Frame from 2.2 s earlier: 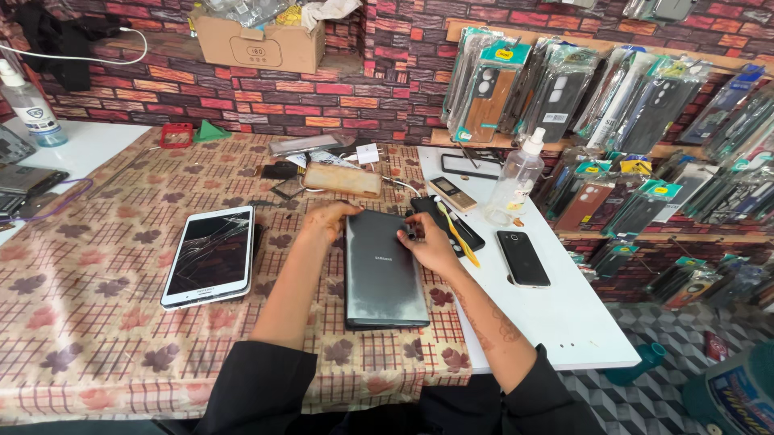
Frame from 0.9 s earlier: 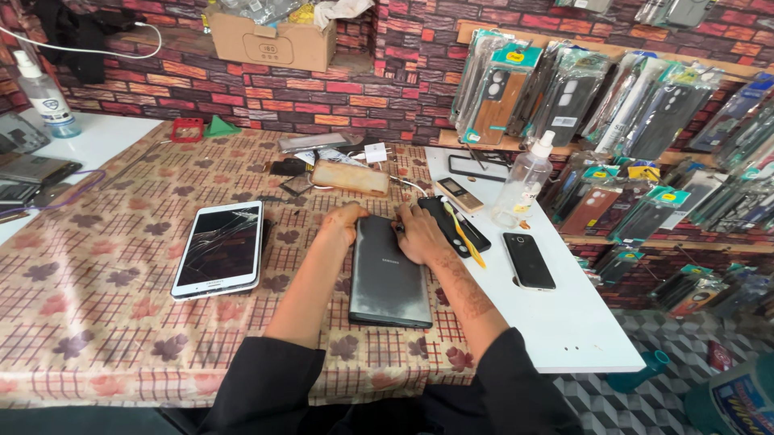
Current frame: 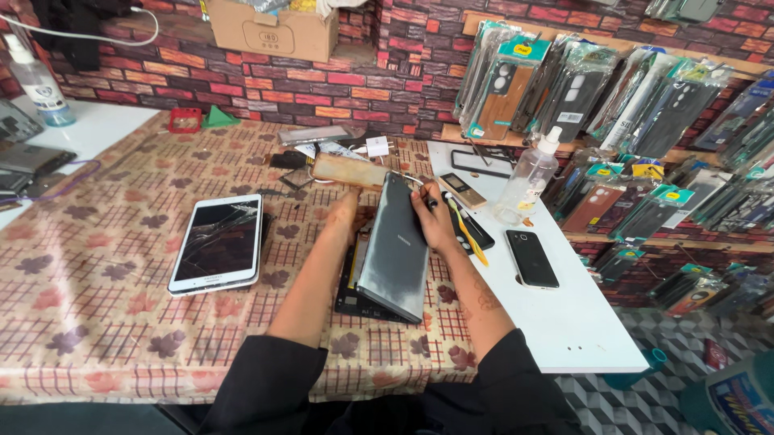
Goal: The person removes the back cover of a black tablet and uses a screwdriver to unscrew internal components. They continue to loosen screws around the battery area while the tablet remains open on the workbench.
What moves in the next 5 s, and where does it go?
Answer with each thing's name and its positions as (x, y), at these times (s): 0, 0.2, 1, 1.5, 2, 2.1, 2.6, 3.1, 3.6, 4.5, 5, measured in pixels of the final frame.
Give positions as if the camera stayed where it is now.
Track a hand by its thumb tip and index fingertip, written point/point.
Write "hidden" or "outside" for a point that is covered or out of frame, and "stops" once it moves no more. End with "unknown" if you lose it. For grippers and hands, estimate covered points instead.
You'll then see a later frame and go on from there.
dark grey tablet back cover: (397, 248) (408, 244) (377, 164) (343, 170) (322, 163) (325, 158) (352, 211) (376, 241) (397, 230) (416, 228) (410, 231)
black tablet body with battery: (363, 280) (376, 269) (380, 264) (380, 264) (392, 266) (408, 265) (442, 288) stops
silver precision screwdriver: (428, 198) (423, 202) (397, 223) (417, 199) (385, 231) (393, 233) (410, 177) (402, 174) (445, 193) (454, 196) (450, 199)
left hand: (357, 187)/(363, 194) (357, 180)/(367, 198) (367, 174)/(355, 151) (324, 176)/(307, 165) (282, 139)/(272, 132) (277, 135)/(269, 129) (290, 130)/(296, 134) (352, 153)/(350, 153) (325, 191)/(317, 190) (325, 221)/(329, 228) (322, 237)/(326, 232)
right hand: (414, 192)/(422, 200) (436, 182)/(432, 187) (380, 219)/(384, 212) (402, 195)/(407, 194) (374, 262)/(374, 226) (386, 264)/(376, 227) (419, 212)/(425, 172) (434, 177)/(423, 175) (418, 201)/(426, 189) (432, 201)/(439, 195) (428, 204)/(434, 197)

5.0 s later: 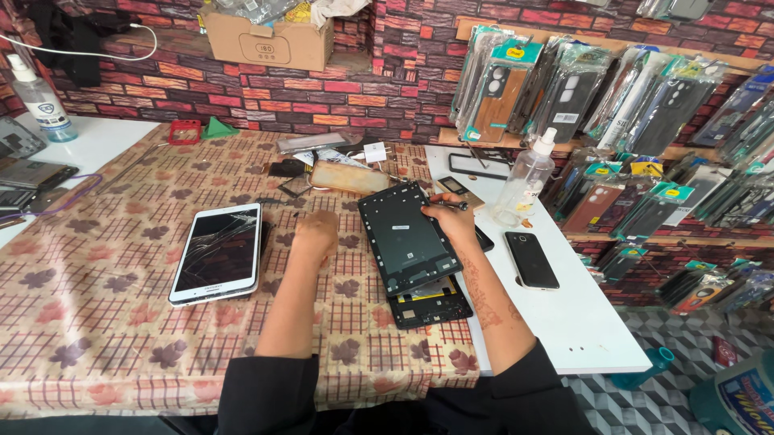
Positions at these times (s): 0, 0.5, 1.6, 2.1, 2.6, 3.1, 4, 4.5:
dark grey tablet back cover: (408, 237) (407, 239) (344, 265) (337, 269) (323, 266) stops
black tablet body with battery: (427, 300) (427, 300) (427, 300) (411, 273) (401, 272) (399, 272) (404, 275) (407, 273)
silver precision screwdriver: (446, 204) (442, 204) (387, 228) (407, 226) (403, 227) (436, 208) stops
white tablet with cracked screen: (219, 251) (219, 251) (219, 251) (202, 257) (179, 271) stops
left hand: (321, 246)/(324, 240) (312, 243)/(319, 227) (290, 229)/(288, 232) (312, 222)/(308, 216) (363, 241)/(346, 211) (364, 227)/(366, 217) (363, 283)/(372, 222) (366, 284)/(371, 224)
right hand: (424, 209)/(430, 202) (422, 210)/(428, 203) (371, 238)/(383, 225) (398, 255)/(399, 224) (382, 253)/(399, 218) (430, 196)/(433, 213) (424, 200)/(429, 208) (425, 200)/(429, 210)

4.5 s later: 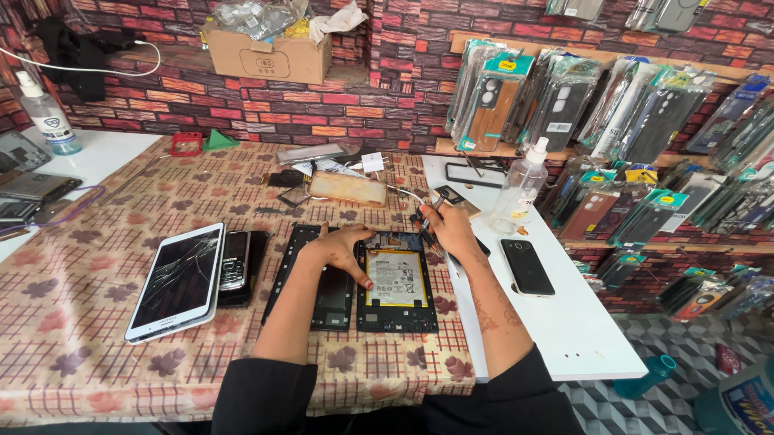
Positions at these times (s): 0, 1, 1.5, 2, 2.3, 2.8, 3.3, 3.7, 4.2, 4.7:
left hand: (364, 291)/(369, 232) (356, 289)/(368, 232) (381, 287)/(377, 231) (380, 286)/(378, 231) (379, 287)/(377, 232) (378, 285)/(378, 231) (358, 286)/(369, 233) stops
right hand: (422, 208)/(427, 218) (419, 211)/(425, 218) (424, 210)/(421, 205) (430, 211)/(442, 177) (425, 212)/(428, 185) (429, 210)/(434, 183) (423, 209)/(437, 184) (426, 208)/(437, 183) (428, 209)/(437, 178) (421, 210)/(431, 181)

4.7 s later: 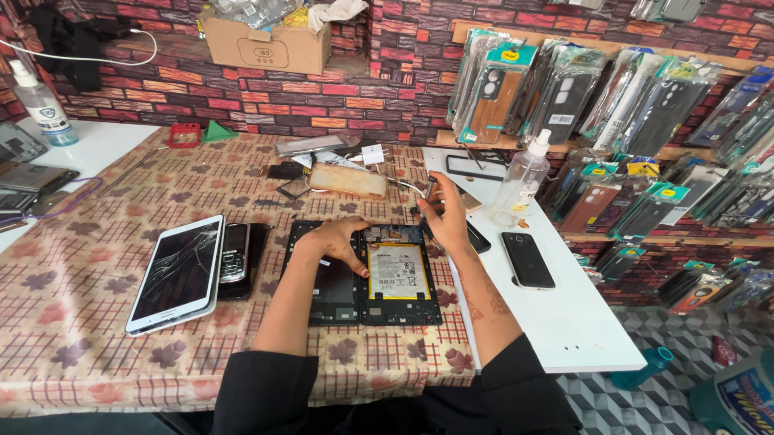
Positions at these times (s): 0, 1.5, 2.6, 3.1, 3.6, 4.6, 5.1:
left hand: (364, 278)/(368, 226) (387, 236)/(387, 234) (389, 238)/(386, 233) (390, 241)/(389, 232) stops
right hand: (421, 203)/(432, 174) (433, 198)/(449, 169) (423, 204)/(436, 174) (427, 205)/(439, 175) (428, 205)/(438, 176) (425, 205)/(437, 174) (412, 206)/(426, 174)

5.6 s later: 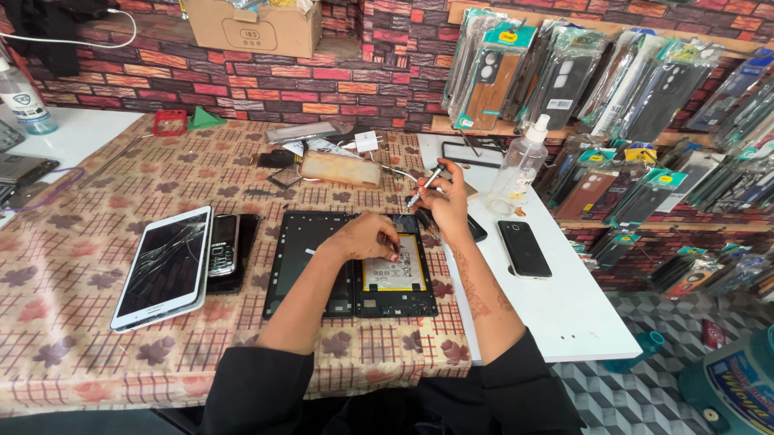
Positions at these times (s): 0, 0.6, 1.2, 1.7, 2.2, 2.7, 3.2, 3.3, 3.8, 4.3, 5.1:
silver precision screwdriver: (424, 187) (418, 196) (408, 198) (412, 197) (411, 196) (416, 196) (413, 197) (413, 197) (411, 199) (410, 198) (412, 193)
left hand: (394, 261)/(395, 245) (392, 247)/(389, 242) (341, 221)/(342, 214) (344, 224)/(342, 218) (354, 219)/(349, 215) (382, 235)/(399, 230) (384, 234)/(399, 222) (389, 233)/(399, 221) (387, 232)/(395, 226) (386, 232)/(394, 227) (392, 229)/(391, 227)
right hand: (421, 190)/(439, 160) (417, 199)/(424, 167) (403, 203)/(405, 174) (406, 198)/(416, 175) (407, 197)/(420, 173) (414, 192)/(422, 166) (408, 195)/(418, 172) (411, 195)/(419, 169) (408, 196)/(415, 172) (411, 200)/(416, 170) (415, 195)/(424, 166)

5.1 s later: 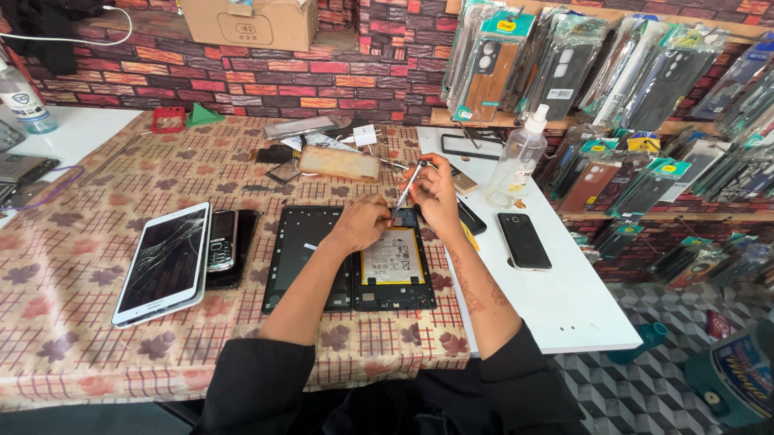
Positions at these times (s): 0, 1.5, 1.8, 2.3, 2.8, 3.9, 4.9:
silver precision screwdriver: (409, 186) (388, 187) (391, 189) stops
left hand: (389, 223)/(389, 221) (337, 215)/(342, 212) (336, 215)/(341, 212) (361, 216)/(362, 211) (376, 227)/(381, 223) (368, 220)/(375, 213) (363, 218)/(371, 211)
right hand: (413, 188)/(421, 158) (383, 199)/(389, 169) (393, 195)/(392, 168) (396, 191)/(399, 166) (389, 194)/(399, 166) stops

